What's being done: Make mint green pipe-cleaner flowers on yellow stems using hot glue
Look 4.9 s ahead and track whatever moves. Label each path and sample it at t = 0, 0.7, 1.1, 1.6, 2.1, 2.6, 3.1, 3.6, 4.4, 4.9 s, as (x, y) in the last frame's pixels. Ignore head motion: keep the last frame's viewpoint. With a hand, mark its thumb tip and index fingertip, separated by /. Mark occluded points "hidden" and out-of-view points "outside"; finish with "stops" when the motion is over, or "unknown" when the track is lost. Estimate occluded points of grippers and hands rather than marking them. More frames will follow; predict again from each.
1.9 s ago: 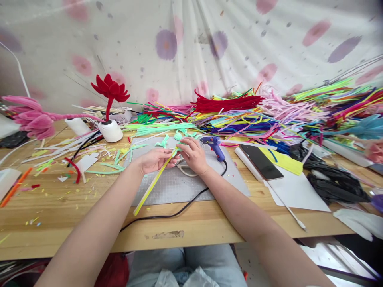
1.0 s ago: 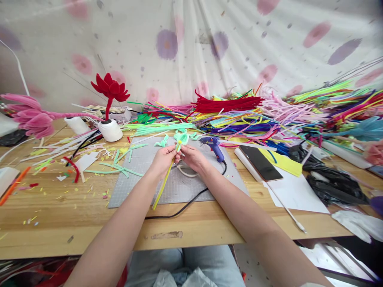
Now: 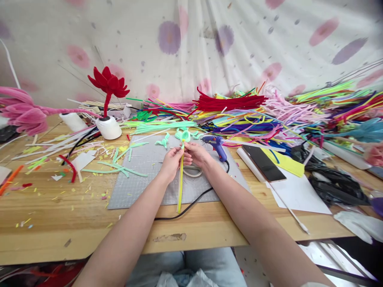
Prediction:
mint green flower on yellow stem: (183, 138) (171, 135) (167, 137) (164, 141) (163, 141) (165, 141) (165, 141) (165, 139) (162, 140) (166, 142)
left hand: (185, 149)/(185, 150) (171, 144)/(172, 143) (167, 142)/(170, 146) (167, 143)/(171, 146) (167, 145)/(168, 146) (169, 143)/(175, 145) (171, 144)/(173, 148) (170, 142)/(173, 149) (164, 145)/(163, 147) (167, 152)/(163, 150)
right hand: (182, 142)/(182, 148) (175, 141)/(175, 146) (166, 147)/(171, 151) (167, 151)/(168, 157) (167, 153)/(168, 154) (167, 149)/(171, 154) (168, 152)/(172, 156) (166, 151)/(170, 155) (175, 147)/(179, 155) (180, 142)/(182, 148)

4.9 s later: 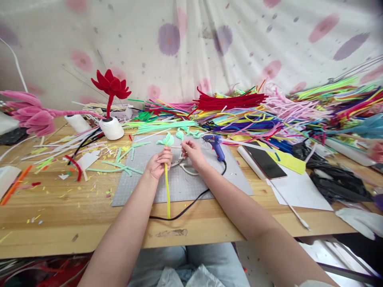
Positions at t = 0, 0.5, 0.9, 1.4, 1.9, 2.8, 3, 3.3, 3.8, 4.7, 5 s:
mint green flower on yellow stem: (167, 141) (160, 137) (160, 135) (143, 131) (127, 178) (171, 145) (171, 144) (171, 143) (167, 132) (173, 144) (173, 144)
white-handled scissors: (183, 163) (183, 163) (183, 163) (181, 164) (153, 159) (159, 164) stops
left hand: (169, 151)/(164, 148) (161, 144)/(160, 140) (159, 138)/(161, 134) (147, 136)/(148, 140) (149, 140)/(152, 148) (168, 148)/(168, 152) (169, 149)/(169, 154) (171, 147)/(169, 154) (161, 140)/(157, 150) (169, 152)/(165, 161) (170, 152)/(167, 160)
right hand: (180, 141)/(183, 146) (174, 145)/(175, 144) (177, 149)/(178, 147) (191, 160)/(186, 156) (165, 154)/(163, 152) (174, 143)/(183, 141) (175, 144)/(184, 142) (175, 144)/(184, 142) (177, 143)/(179, 146) (174, 147)/(176, 144) (175, 148)/(176, 145)

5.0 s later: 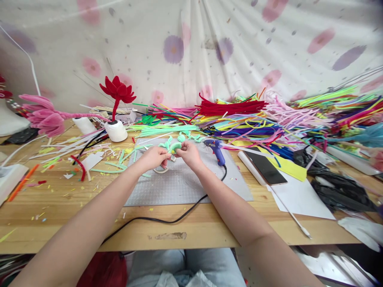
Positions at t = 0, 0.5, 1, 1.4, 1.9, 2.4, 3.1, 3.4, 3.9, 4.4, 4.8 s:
left hand: (172, 155)/(169, 163) (171, 155)/(169, 161) (171, 155)/(170, 161) (170, 156)/(168, 161) (170, 156)/(168, 162) (173, 157)/(174, 162) (165, 153)/(166, 156) (166, 153)/(167, 152) (166, 153)/(168, 151) (167, 154)/(167, 157) (166, 153)/(166, 155)

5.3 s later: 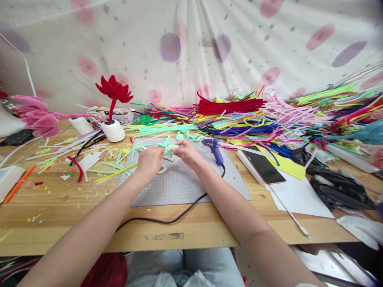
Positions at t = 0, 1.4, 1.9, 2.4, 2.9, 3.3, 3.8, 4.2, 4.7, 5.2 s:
mint green flower on yellow stem: (168, 146) (175, 146) (175, 147) (175, 145) (154, 120) (150, 127) (149, 134) (150, 135) (158, 131) (169, 130)
left hand: (164, 153)/(164, 153) (166, 153)/(167, 153) (167, 154)/(168, 154) (167, 153)/(168, 153) (155, 136)/(158, 138) (150, 142)/(153, 142) (149, 147)/(155, 146) (150, 148)/(153, 148) (160, 145)/(164, 144) (173, 143)/(173, 145)
right hand: (172, 149)/(178, 144) (175, 149)/(182, 146) (175, 150)/(183, 147) (179, 145)/(182, 145) (177, 149)/(179, 147) (167, 158)/(168, 154) (156, 155)/(157, 156) (167, 148)/(166, 146) (176, 147)/(174, 146) (175, 143)/(180, 140)

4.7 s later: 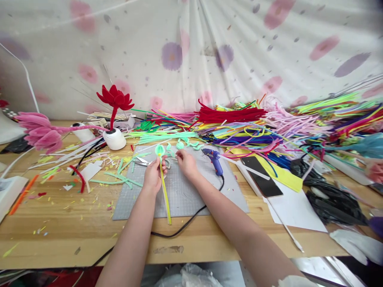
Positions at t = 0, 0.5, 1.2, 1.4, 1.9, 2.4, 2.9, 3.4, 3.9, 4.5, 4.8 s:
mint green flower on yellow stem: (160, 151) (171, 150) (173, 151) (172, 151) (175, 151) (180, 164) stops
mint green pipe-cleaner petal: hidden hidden hidden hidden hidden (186, 164) (186, 163) (184, 163) (177, 161) (177, 161) (184, 166)
left hand: (161, 157)/(166, 156) (174, 155)/(175, 157) (176, 155)/(176, 158) (175, 154)/(176, 159) (175, 155)/(178, 158) (179, 169)/(180, 172) (166, 154)/(167, 161) (170, 155)/(172, 156) unknown
right hand: (177, 156)/(175, 155) (176, 155)/(181, 152) (174, 158)/(178, 151) (175, 160)/(175, 152) (181, 150)/(180, 149) (187, 163)/(185, 160) (185, 160)/(187, 161) (183, 162)/(184, 160) (178, 160)/(181, 160) (179, 166)/(181, 163) (190, 169)/(190, 168)

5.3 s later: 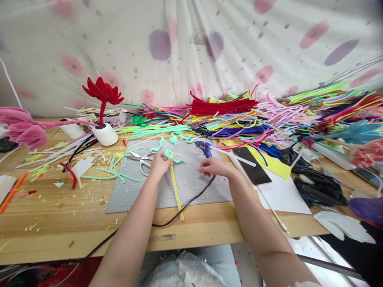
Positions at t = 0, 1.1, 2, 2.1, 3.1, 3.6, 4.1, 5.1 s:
mint green flower on yellow stem: (169, 155) (170, 145) (164, 143) (167, 138) (172, 143) (174, 142) (165, 144) (169, 140)
left hand: (174, 159)/(166, 155) (172, 154)/(165, 146) (166, 150)/(165, 148) (168, 146)/(168, 143) (167, 147)/(167, 153) (170, 148)/(164, 155) (170, 148)/(168, 156) (168, 146)/(166, 153)
right hand: (197, 169)/(203, 172) (192, 147)/(194, 155) (199, 151)/(202, 154) (199, 153)/(205, 154) (177, 130)/(168, 136) (186, 123)/(174, 135) (180, 123)/(172, 138) (181, 124)/(171, 133)

